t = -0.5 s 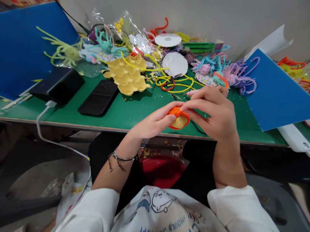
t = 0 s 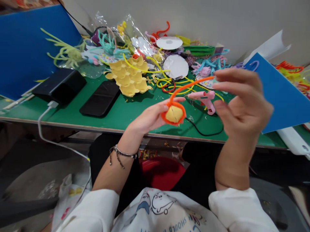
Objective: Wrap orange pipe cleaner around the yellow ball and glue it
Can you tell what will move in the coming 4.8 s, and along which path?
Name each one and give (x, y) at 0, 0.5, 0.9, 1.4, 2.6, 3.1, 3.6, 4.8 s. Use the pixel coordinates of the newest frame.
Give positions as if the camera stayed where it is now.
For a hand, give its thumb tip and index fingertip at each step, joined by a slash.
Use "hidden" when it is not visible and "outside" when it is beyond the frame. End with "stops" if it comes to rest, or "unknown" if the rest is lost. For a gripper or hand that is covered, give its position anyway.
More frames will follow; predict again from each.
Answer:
yellow ball wrapped in orange pipe cleaner: (174, 113) (170, 102) (168, 102) (168, 101) (156, 101) (156, 101) (156, 101) (159, 100)
pink hot glue gun: (205, 99) (205, 99) (205, 87) (222, 80) (207, 86) (205, 87) (203, 88) (197, 87)
left hand: (172, 105)/(186, 99) (168, 98)/(175, 93) (165, 99)/(168, 94) (165, 102)/(167, 95) (144, 86)/(147, 88) (139, 91)/(145, 87) (148, 93)/(148, 96) (157, 95)/(158, 96)
right hand: (215, 98)/(206, 92) (208, 113)/(207, 109) (201, 96)/(204, 91) (203, 91)/(214, 94) (196, 98)/(204, 98) (196, 99)/(204, 99) (194, 99)/(203, 99) (187, 100)/(196, 96)

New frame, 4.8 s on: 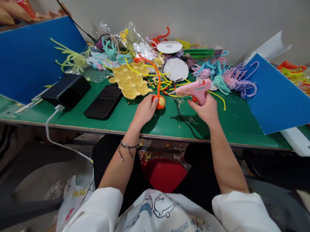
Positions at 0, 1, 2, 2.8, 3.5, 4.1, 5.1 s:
yellow ball wrapped in orange pipe cleaner: (160, 102) (166, 100) (164, 98) (162, 96) stops
left hand: (157, 97)/(158, 98) (161, 94)/(166, 93) (158, 91)/(163, 92) (153, 87)/(160, 87) (152, 86)/(160, 88) (151, 87)/(161, 89) (155, 88)/(161, 86)
right hand: (187, 101)/(195, 98) (193, 102)/(198, 99) (195, 101)/(198, 97) (197, 102)/(198, 96) (194, 102)/(197, 97) stops

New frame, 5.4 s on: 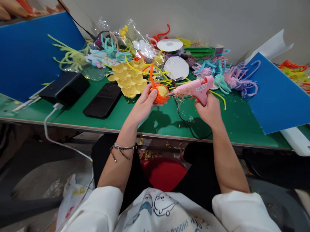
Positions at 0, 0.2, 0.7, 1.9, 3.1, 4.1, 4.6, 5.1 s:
yellow ball wrapped in orange pipe cleaner: (161, 93) (162, 94) (162, 94) (163, 97) (161, 98) (159, 98) (160, 98) (166, 103)
pink hot glue gun: (198, 88) (198, 88) (198, 88) (197, 88) (208, 87) (210, 93) (208, 96) (208, 95)
left hand: (158, 87)/(160, 84) (159, 88)/(161, 84) (159, 89)/(160, 84) (161, 92)/(162, 86) (157, 93)/(160, 86) (149, 80)/(165, 90) (151, 81)/(166, 92) (162, 89)/(171, 98)
right hand: (195, 102)/(196, 97) (191, 103)/(195, 98) (195, 102)/(197, 97) (193, 102)/(195, 96) (200, 95)/(210, 86) (206, 101)/(209, 96) (206, 103)/(208, 101) (206, 101)/(211, 97)

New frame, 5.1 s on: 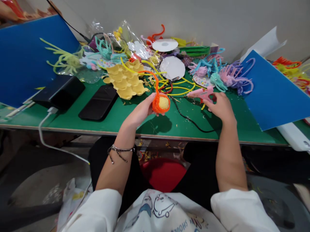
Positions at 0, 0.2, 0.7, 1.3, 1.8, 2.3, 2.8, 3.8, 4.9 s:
yellow ball wrapped in orange pipe cleaner: (162, 104) (164, 108) (169, 120) (170, 121) (168, 117) (166, 112) stops
left hand: (157, 90)/(167, 99) (162, 96)/(170, 101) (168, 113)/(174, 112) (170, 116)/(179, 114) (168, 112)/(175, 111) (164, 107)/(170, 106) (165, 108)/(171, 105) (164, 108)/(171, 106) (161, 107)/(169, 103)
right hand: (203, 100)/(207, 96) (231, 84)/(230, 78) (177, 108)/(172, 107) (173, 109)/(175, 112) (175, 109)/(173, 111) (175, 108)/(170, 109) stops

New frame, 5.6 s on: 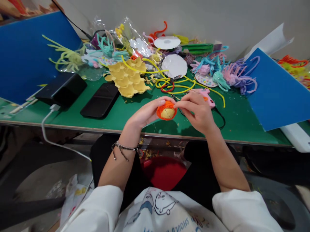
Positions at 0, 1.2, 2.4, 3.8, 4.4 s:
yellow ball wrapped in orange pipe cleaner: (167, 111) (165, 117) (168, 110) (180, 114) (177, 115)
left hand: (168, 101)/(174, 105) (166, 112)/(176, 104) (166, 106)/(175, 94) (178, 104)/(183, 109) (178, 107)/(182, 110)
right hand: (179, 106)/(172, 110) (177, 110)/(170, 112) (180, 106)/(173, 109) (185, 104)/(181, 107) (185, 105)/(180, 108)

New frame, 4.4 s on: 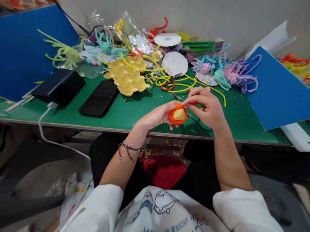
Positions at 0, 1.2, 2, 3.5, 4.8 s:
yellow ball wrapped in orange pipe cleaner: (178, 114) (175, 107) (176, 102) (166, 109) (166, 111)
left hand: (179, 105)/(183, 108) (171, 103)/(181, 100) (116, 93)/(105, 87) (160, 96)/(172, 107) (161, 99)/(171, 105)
right hand: (186, 104)/(181, 106) (174, 119)/(172, 97) (174, 112)/(176, 88) (167, 117)/(163, 97) (163, 119)/(161, 96)

